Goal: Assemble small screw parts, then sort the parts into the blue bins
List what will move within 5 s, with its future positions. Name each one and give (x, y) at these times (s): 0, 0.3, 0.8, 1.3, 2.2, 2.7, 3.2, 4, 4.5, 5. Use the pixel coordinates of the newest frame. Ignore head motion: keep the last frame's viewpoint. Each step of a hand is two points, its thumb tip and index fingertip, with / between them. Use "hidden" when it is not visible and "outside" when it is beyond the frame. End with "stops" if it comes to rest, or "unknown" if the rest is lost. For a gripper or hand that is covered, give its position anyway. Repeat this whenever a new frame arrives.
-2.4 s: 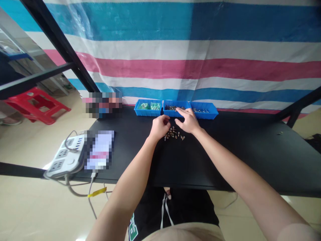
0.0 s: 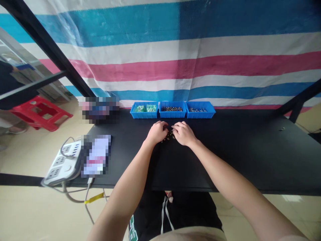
left hand: (165, 129)/(169, 126) (165, 129)/(168, 126) (165, 129)/(168, 126) (170, 130)/(174, 124) (170, 126)/(171, 125) (170, 126)/(171, 123) (165, 124)/(164, 119) (165, 125)/(165, 122) stops
right hand: (174, 129)/(170, 127) (179, 127)/(174, 125) (179, 126)/(176, 126) (173, 127)/(173, 127) (172, 127)/(169, 123) (172, 126)/(168, 123) (179, 115)/(178, 105) (173, 112)/(175, 107) (168, 136)/(167, 125) (167, 138)/(165, 131)

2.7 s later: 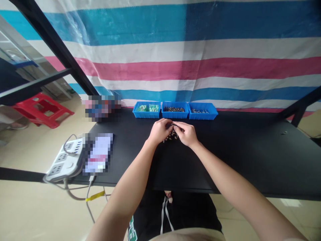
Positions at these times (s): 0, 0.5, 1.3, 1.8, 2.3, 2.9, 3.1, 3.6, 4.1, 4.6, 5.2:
small metal screw: hidden hidden hidden hidden hidden hidden hidden hidden (177, 124) (172, 121) (171, 122)
left hand: (172, 126)/(173, 123) (167, 124)/(167, 119) (167, 125)/(167, 121) (165, 126)/(168, 123) (165, 127)/(169, 124) (166, 127)/(169, 124) (166, 127)/(170, 124) (167, 127)/(171, 124) (177, 126)/(178, 124) (173, 122)/(171, 122) (174, 126)/(171, 119)
right hand: (175, 126)/(171, 123) (181, 115)/(181, 105) (175, 112)/(178, 107) (170, 136)/(170, 125) (169, 138)/(167, 131) (171, 135)/(168, 134) (171, 135)/(168, 135) (172, 133)/(171, 134) (178, 122)/(175, 128) (174, 129)/(171, 120) (173, 130)/(170, 123)

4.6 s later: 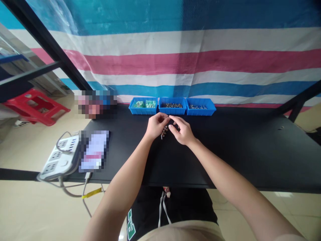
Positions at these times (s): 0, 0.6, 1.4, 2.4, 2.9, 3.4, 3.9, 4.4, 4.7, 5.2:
left hand: (169, 118)/(168, 119) (171, 122)/(168, 116) (162, 119)/(162, 116) (165, 122)/(165, 119) (164, 122)/(166, 120) (167, 125)/(169, 123) (167, 125)/(170, 123) (167, 125)/(171, 124) (174, 127)/(175, 122) (175, 124)/(171, 125)
right hand: (170, 125)/(167, 117) (169, 127)/(166, 119) (176, 110)/(177, 99) (174, 116)/(174, 113) (166, 136)/(169, 124) (167, 132)/(169, 131) (169, 129)/(168, 130) (171, 124)/(169, 127) (172, 120)/(174, 119) (171, 121)/(173, 123)

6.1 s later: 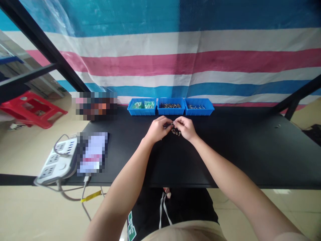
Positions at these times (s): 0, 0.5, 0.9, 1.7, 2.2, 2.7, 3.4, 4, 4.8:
pile of small brass screw parts: (175, 131) (175, 131) (175, 131) (175, 131) (175, 131) (175, 131) (169, 129) (168, 129) (167, 135)
left hand: (171, 126)/(172, 124) (170, 122)/(171, 121) (170, 123)/(169, 120) (163, 121)/(164, 120) (164, 122)/(165, 121) (161, 123)/(164, 122) (166, 132)/(168, 125) (167, 131)/(168, 129) (168, 133)/(166, 130)
right hand: (172, 121)/(175, 125) (172, 123)/(170, 118) (172, 125)/(169, 117) (173, 108)/(174, 101) (174, 114)/(176, 105) (166, 137)/(167, 121) (169, 132)/(171, 129) (170, 131)/(171, 131) (169, 129)/(171, 130)

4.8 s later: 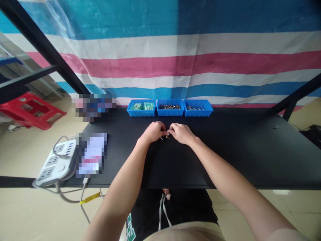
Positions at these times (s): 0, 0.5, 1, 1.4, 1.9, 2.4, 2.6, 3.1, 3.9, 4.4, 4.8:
left hand: (167, 134)/(165, 131) (169, 132)/(166, 129) (167, 128)/(166, 126) (165, 126)/(166, 122) (165, 126)/(166, 124) (166, 126)/(166, 124) (165, 125)/(167, 124) (163, 125)/(165, 124) (166, 122)/(165, 117) (165, 123)/(165, 116) (164, 124)/(165, 117)
right hand: (168, 130)/(170, 131) (171, 125)/(171, 125) (173, 125)/(171, 123) (174, 123)/(169, 121) (173, 124)/(171, 119) (172, 123)/(170, 119) (171, 122)/(169, 111) (171, 111)/(174, 104) (168, 129)/(165, 116) (167, 130)/(163, 119) (166, 131)/(162, 121)

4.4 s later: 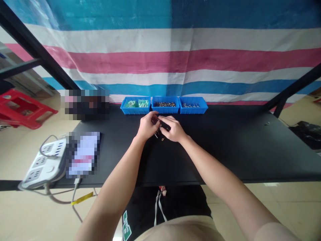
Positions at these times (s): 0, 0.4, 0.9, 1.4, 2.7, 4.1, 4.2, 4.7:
left hand: (159, 121)/(159, 114) (158, 122)/(159, 114) (159, 123)/(161, 114) (159, 120)/(158, 114) (158, 122)/(159, 119) (157, 129)/(160, 127) stops
right hand: (162, 128)/(157, 117) (160, 129)/(156, 119) (160, 129)/(156, 119) (168, 115)/(168, 102) (165, 121)/(163, 115) (159, 132)/(161, 128) (160, 131)/(161, 128) (161, 129)/(160, 129)

